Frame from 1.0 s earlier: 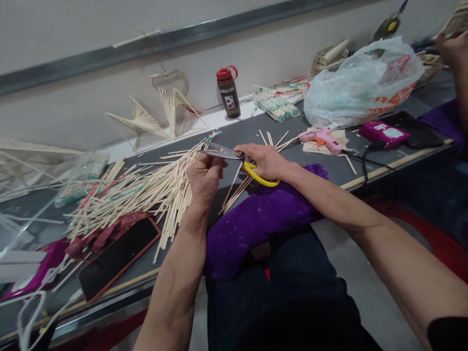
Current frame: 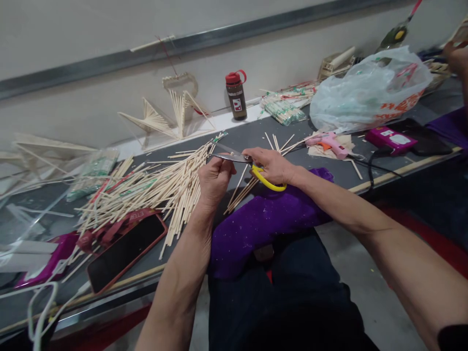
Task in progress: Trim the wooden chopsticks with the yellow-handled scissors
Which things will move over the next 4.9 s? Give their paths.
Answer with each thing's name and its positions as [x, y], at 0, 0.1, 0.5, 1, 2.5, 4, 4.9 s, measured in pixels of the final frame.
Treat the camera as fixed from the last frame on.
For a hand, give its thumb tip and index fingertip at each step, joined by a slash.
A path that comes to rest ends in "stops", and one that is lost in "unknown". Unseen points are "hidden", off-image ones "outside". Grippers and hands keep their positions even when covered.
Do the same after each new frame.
right hand: [255, 172]/[241, 160] [257, 171]/[242, 160] [256, 170]/[243, 159] [245, 178]/[240, 155] [246, 178]/[240, 155] [257, 170]/[244, 156] [252, 166]/[243, 154]

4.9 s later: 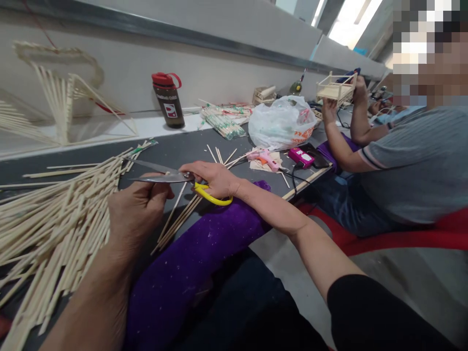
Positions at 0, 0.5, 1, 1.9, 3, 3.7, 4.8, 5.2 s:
left hand: [163, 187]/[169, 193] [166, 185]/[170, 192] [165, 184]/[169, 189] [165, 182]/[168, 189] [166, 180]/[164, 181] [164, 181]/[167, 198] [168, 181]/[173, 195] [164, 181]/[168, 198]
right hand: [194, 187]/[180, 173] [192, 187]/[178, 173] [191, 185]/[181, 174] [189, 199]/[178, 177] [195, 192]/[178, 179] [191, 197]/[178, 179] [186, 201]/[176, 177] [196, 194]/[179, 179]

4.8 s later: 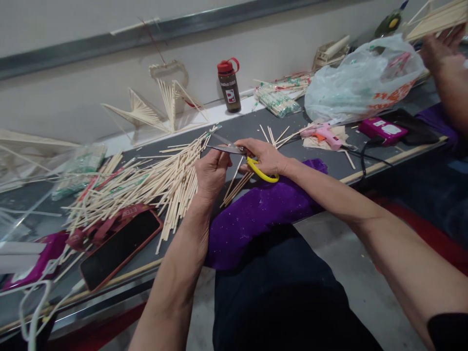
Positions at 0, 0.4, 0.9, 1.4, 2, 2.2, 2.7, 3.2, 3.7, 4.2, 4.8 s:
yellow-handled scissors: [247, 156] [247, 155] [247, 154] [249, 156] [250, 152] [254, 142] [255, 141] [257, 142] [256, 144] [255, 143] [254, 141]
small bunch of wooden chopsticks: [220, 156] [220, 154] [219, 154] [222, 155] [225, 151] [225, 152] [234, 149] [198, 142] [210, 145] [211, 148] [230, 146]
single wooden chopstick: [233, 177] [233, 177] [233, 177] [233, 177] [233, 177] [233, 177] [238, 154] [208, 166] [217, 167] hidden hidden
left hand: [229, 150]/[232, 162] [226, 150]/[229, 164] [226, 150]/[229, 158] [229, 152]/[231, 164] [228, 151]/[231, 153] [230, 154]/[232, 156] [234, 154]/[234, 157] [194, 126]/[196, 131] [222, 135]/[226, 144] [221, 137]/[220, 162] [238, 144]/[234, 163]
right hand: [242, 169]/[234, 149] [249, 164]/[236, 151] [244, 165]/[235, 145] [247, 165]/[236, 149] [250, 155]/[243, 151] [254, 146]/[247, 139] [256, 145]/[249, 136] [255, 147]/[249, 140] [255, 149]/[248, 143] [254, 149]/[248, 142] [254, 146]/[248, 138]

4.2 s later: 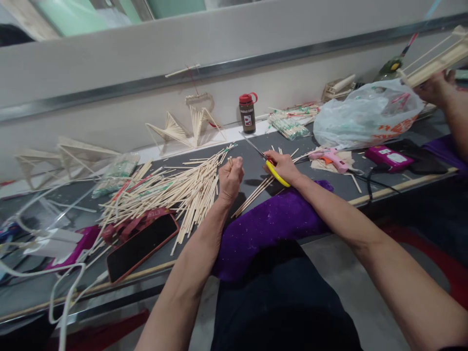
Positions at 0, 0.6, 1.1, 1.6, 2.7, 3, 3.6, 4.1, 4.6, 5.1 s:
yellow-handled scissors: [268, 162] [267, 159] [268, 158] [269, 159] [267, 162] [267, 162] [267, 163] [267, 162] [265, 164] [259, 170]
small bunch of wooden chopsticks: [232, 164] [246, 163] [259, 182] [238, 168] [222, 169] [227, 168] [222, 167] [226, 166] [228, 173] [224, 166]
left hand: [241, 156]/[237, 176] [254, 162]/[248, 178] [261, 194]/[256, 196] [244, 169]/[243, 168] [225, 150]/[231, 170] [237, 156]/[233, 175] [237, 160]/[231, 180] [238, 162]/[233, 181] [246, 168]/[234, 185] [231, 164]/[227, 181]
right hand: [267, 167]/[262, 160] [267, 164]/[262, 156] [267, 163]/[263, 155] [266, 164]/[263, 156] [265, 167]/[262, 160] [265, 168]/[262, 160] [264, 169]/[260, 161] [264, 169]/[261, 160] [261, 171]/[260, 161] [255, 183]/[251, 161]

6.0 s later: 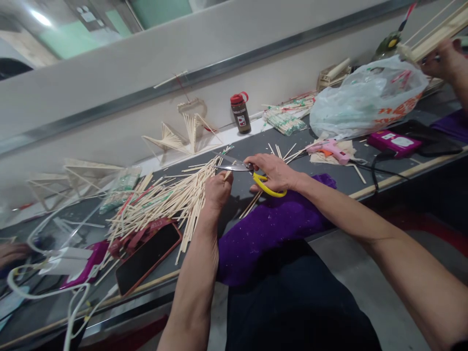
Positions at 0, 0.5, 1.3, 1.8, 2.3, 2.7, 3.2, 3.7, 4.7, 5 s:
yellow-handled scissors: [254, 174] [255, 174] [257, 174] [256, 172] [283, 139] [278, 145] [263, 164] [258, 172] stops
small bunch of wooden chopsticks: [227, 175] [227, 175] [229, 175] [231, 173] [214, 174] [235, 169] [237, 162] [230, 167] stops
left hand: [229, 173]/[229, 186] [230, 174]/[230, 187] [233, 172]/[231, 185] [234, 173]/[232, 185] [223, 166]/[225, 169] [237, 180]/[238, 168] [233, 162]/[235, 160] [239, 165]/[233, 168] [234, 164]/[233, 169] [235, 165]/[233, 171]
right hand: [251, 190]/[246, 167] [253, 184]/[245, 168] [260, 180]/[249, 170] [259, 178]/[249, 169] [275, 152]/[270, 142] [275, 159]/[268, 150] [265, 172]/[256, 163] [259, 178]/[248, 167] [252, 184]/[244, 167] [260, 181]/[245, 168]

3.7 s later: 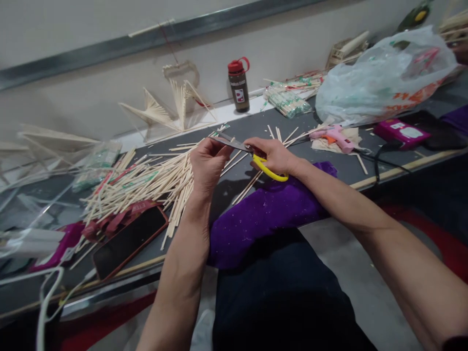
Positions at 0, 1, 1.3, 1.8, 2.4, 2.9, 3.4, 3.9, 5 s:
right hand: [255, 163]/[243, 149] [248, 169]/[240, 149] [257, 165]/[240, 151] [254, 164]/[242, 152] [245, 171]/[240, 152] stops

